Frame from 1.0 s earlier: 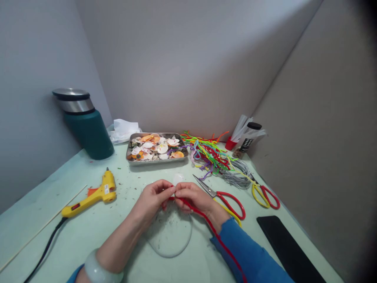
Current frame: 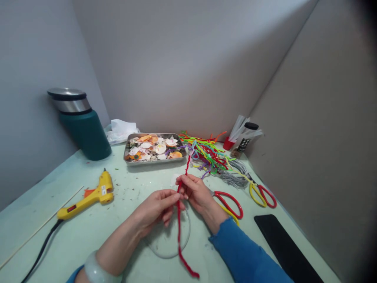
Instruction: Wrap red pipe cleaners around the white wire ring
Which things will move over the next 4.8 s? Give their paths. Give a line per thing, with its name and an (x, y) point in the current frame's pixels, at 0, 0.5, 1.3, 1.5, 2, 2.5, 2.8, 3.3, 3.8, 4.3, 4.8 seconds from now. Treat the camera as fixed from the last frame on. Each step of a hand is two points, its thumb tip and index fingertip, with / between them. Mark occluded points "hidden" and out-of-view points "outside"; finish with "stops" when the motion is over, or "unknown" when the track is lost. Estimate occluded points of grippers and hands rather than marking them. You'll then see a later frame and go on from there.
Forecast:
red pipe cleaner: (179, 211) (171, 201) (176, 190) (175, 190) (175, 189) (176, 191) (171, 188) (167, 181) (165, 181) (166, 185) (168, 184)
scissors with red and yellow handles: (215, 196) (215, 196) (215, 196) (215, 196) (215, 196) (215, 196) (215, 196) (214, 200) (207, 199) (194, 204) (196, 202)
left hand: (182, 194)/(184, 201) (178, 191)/(181, 198) (179, 193)/(181, 195) (179, 192)/(179, 195) (177, 189)/(177, 194) (178, 191)/(179, 195) (173, 186)/(173, 189) (169, 187)/(171, 183) (165, 183)/(166, 181) (167, 183)/(167, 180) (168, 184)/(169, 182)
right hand: (182, 176)/(177, 181) (175, 183)/(173, 188) (181, 178)/(179, 183) (176, 183)/(177, 188) (176, 183)/(177, 189) (176, 184)/(176, 188) (185, 178)/(186, 182) (224, 209)/(220, 199) (205, 207)/(205, 186) (194, 213)/(193, 191) (197, 209)/(195, 190)

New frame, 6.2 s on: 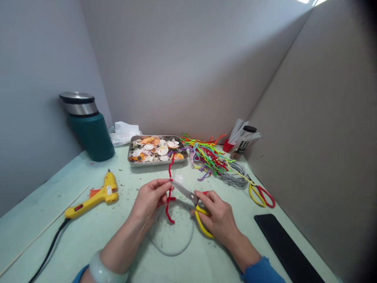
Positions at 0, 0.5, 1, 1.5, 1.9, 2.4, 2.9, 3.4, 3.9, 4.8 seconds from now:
red pipe cleaner: (171, 185) (171, 184) (166, 182) (175, 186) (186, 191) (188, 185) (192, 183) (192, 182) (193, 181) (199, 179)
scissors with red and yellow handles: (197, 202) (197, 202) (206, 194) (215, 193) stops
left hand: (173, 183)/(171, 182) (173, 183)/(172, 182) (169, 181)/(167, 180) (176, 187)/(176, 186) (184, 195)/(184, 203) (182, 192)/(181, 200) (185, 192)/(179, 199) (182, 188)/(182, 195) (181, 191)/(179, 196) (184, 197)/(184, 196)
right hand: (196, 211)/(195, 193) (196, 210)/(195, 195) (205, 201)/(206, 187) (187, 189)/(183, 188) (189, 178)/(190, 188) (185, 185)/(187, 194) (188, 184)/(192, 195) (186, 185)/(190, 195) (186, 185)/(188, 192) (188, 185)/(191, 191)

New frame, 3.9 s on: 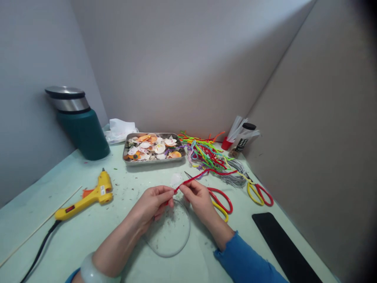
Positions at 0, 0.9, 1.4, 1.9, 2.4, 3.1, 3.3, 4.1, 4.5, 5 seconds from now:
red pipe cleaner: (190, 181) (196, 178) (200, 175) (181, 182) (180, 182) (169, 177) (165, 179) (154, 173) (148, 171) (137, 169)
left hand: (177, 191)/(175, 196) (180, 197)/(181, 196) (180, 194)/(180, 197) (178, 192)/(174, 193) (179, 193)/(175, 195) (179, 190)/(174, 193) (178, 190)/(173, 192) (174, 187)/(170, 189) (169, 183)/(164, 185) (163, 179)/(158, 182)
right hand: (182, 184)/(185, 192) (185, 184)/(187, 191) (182, 188)/(181, 192) (180, 192)/(180, 196) (181, 192)/(180, 197) (180, 197)/(177, 199) (180, 196)/(177, 199) (180, 195)/(179, 198) (187, 189)/(191, 191) (210, 200)/(210, 194)

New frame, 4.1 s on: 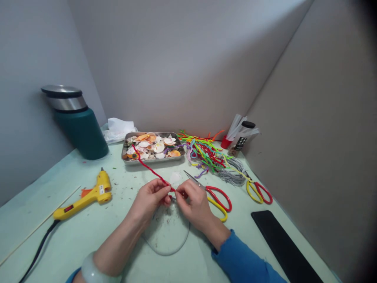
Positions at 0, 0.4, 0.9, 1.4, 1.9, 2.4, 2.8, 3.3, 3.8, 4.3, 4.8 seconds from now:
red pipe cleaner: (153, 172) (146, 170) (136, 168) (132, 168) (126, 170) (124, 170) (126, 171) (128, 172) (128, 170) (138, 165) (168, 171)
scissors with red and yellow handles: (207, 191) (207, 191) (204, 192) (185, 190) (186, 192) (185, 192) (185, 192) (185, 192) (193, 187) (198, 189) (202, 185)
left hand: (173, 186)/(169, 188) (168, 182)/(163, 184) (162, 178)/(157, 181) (158, 175)/(153, 178) (155, 173)/(150, 174) (155, 173)/(151, 175) (156, 174)/(151, 175) (156, 174)/(151, 176) (156, 174)/(151, 175) (158, 179)/(156, 179) (171, 189)/(174, 186)
right hand: (179, 193)/(178, 196) (186, 188)/(190, 189) (209, 198)/(210, 192) (191, 197)/(186, 182) (185, 203)/(184, 188) (185, 202)/(183, 187) (186, 201)/(182, 187) (187, 200)/(183, 187) (193, 193)/(191, 181) (198, 199)/(196, 181) (190, 184)/(187, 179)

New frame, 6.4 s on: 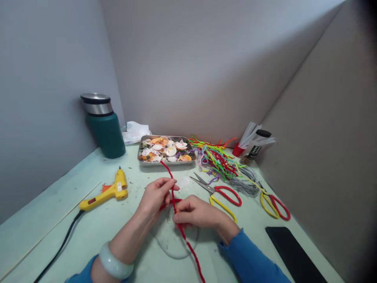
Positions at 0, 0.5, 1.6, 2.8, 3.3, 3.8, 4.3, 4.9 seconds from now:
red pipe cleaner: (178, 222) (179, 228) (174, 229) (167, 225) (167, 224) (167, 225) (178, 222) (178, 223)
scissors with red and yellow handles: (214, 192) (214, 192) (214, 192) (213, 192) (212, 193) (200, 195) stops
left hand: (176, 180)/(176, 184) (173, 177)/(172, 177) (182, 185)/(183, 183) (174, 185)/(173, 183) stops
right hand: (175, 219)/(183, 226) (181, 239)/(189, 244) (181, 186)/(180, 189) (220, 203)/(220, 196) (208, 197)/(202, 181) (207, 202)/(195, 186) (206, 199)/(196, 185) (205, 201)/(194, 190)

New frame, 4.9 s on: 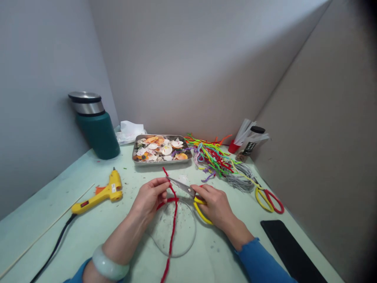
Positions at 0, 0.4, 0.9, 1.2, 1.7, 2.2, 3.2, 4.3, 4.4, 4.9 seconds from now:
red pipe cleaner: (174, 222) (167, 224) (149, 222) (148, 222) (148, 223) (151, 223) (172, 224) (168, 227) (168, 227) (177, 227)
scissors with red and yellow handles: (195, 194) (199, 190) (208, 187) stops
left hand: (171, 185)/(169, 180) (165, 182)/(163, 179) (159, 178)/(155, 175) (156, 176)/(153, 174) (149, 170)/(151, 168) (161, 174)/(164, 171) (180, 185)/(179, 192) (179, 185)/(177, 191) (178, 185)/(177, 191) (175, 181)/(171, 180)
right hand: (202, 199)/(191, 188) (205, 197)/(198, 183) (178, 184)/(179, 184) (160, 176)/(160, 177) (148, 172)/(141, 172) (147, 175)/(140, 174) (179, 177)/(180, 177) (180, 176)/(179, 179) (180, 176)/(178, 178) (177, 180)/(177, 182)

